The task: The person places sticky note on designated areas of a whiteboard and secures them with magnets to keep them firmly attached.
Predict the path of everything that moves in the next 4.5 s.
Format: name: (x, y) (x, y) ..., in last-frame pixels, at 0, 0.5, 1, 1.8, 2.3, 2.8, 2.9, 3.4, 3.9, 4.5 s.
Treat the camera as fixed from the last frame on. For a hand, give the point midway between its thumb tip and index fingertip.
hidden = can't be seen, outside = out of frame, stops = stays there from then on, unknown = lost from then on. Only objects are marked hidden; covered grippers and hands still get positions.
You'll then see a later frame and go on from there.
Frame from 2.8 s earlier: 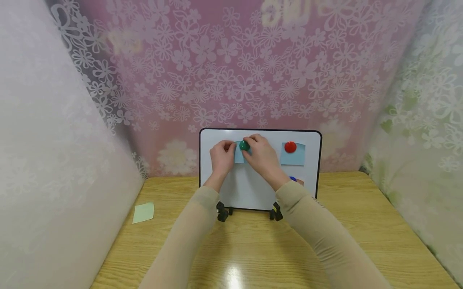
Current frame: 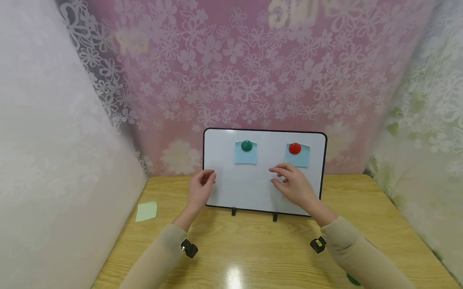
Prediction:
left hand: (221, 172) (204, 182) (188, 191) (170, 198) (162, 201) (156, 202) stops
right hand: (275, 176) (280, 190) (291, 201) (307, 209) (319, 218) (334, 234) (337, 239) (346, 254) (350, 263) (350, 269)

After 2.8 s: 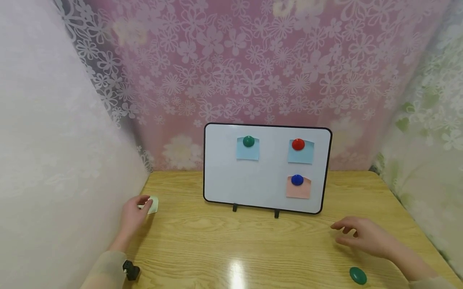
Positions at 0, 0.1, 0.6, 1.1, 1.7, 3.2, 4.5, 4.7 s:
round green magnet: (358, 275) (358, 275) (358, 275) (357, 276) (357, 277) (356, 273) (353, 266) (352, 266)
right hand: (337, 234) (340, 238) (349, 254) (353, 263) (353, 269) (357, 273) (352, 267) (352, 268)

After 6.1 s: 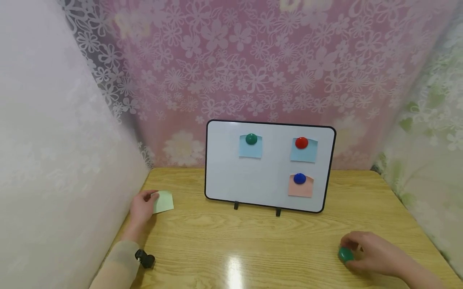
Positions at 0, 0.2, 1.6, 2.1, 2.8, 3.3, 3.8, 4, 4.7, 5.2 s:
light green sticky note: (163, 201) (165, 201) (184, 199) (193, 198) (208, 198) (218, 198) (231, 196) (235, 195) (250, 188) (250, 184)
round green magnet: (346, 255) (343, 249) (321, 230) (315, 226) (300, 217) (293, 214) (285, 209) (281, 206) (269, 192) (262, 185)
left hand: (162, 192) (165, 191) (184, 188) (193, 187) (210, 187) (220, 187) (233, 185) (238, 184) (252, 177) (252, 173)
right hand: (346, 255) (343, 250) (322, 232) (318, 227) (303, 219) (295, 216) (288, 211) (284, 208) (271, 194) (265, 187)

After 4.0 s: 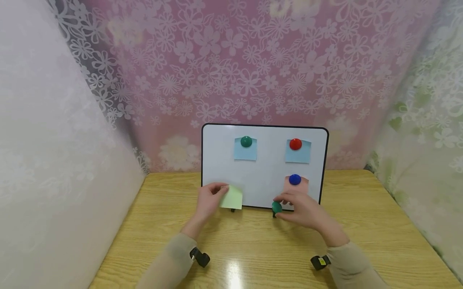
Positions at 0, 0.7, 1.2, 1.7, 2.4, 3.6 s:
light green sticky note: (231, 197) (245, 190) (246, 186) (245, 185) stops
round green magnet: (277, 207) (264, 193) (258, 187) (252, 181) (248, 176) (247, 175)
left hand: (233, 186) (247, 179) (248, 175) (247, 173) stops
right hand: (280, 209) (267, 195) (261, 188) (255, 183) (252, 177) (250, 176)

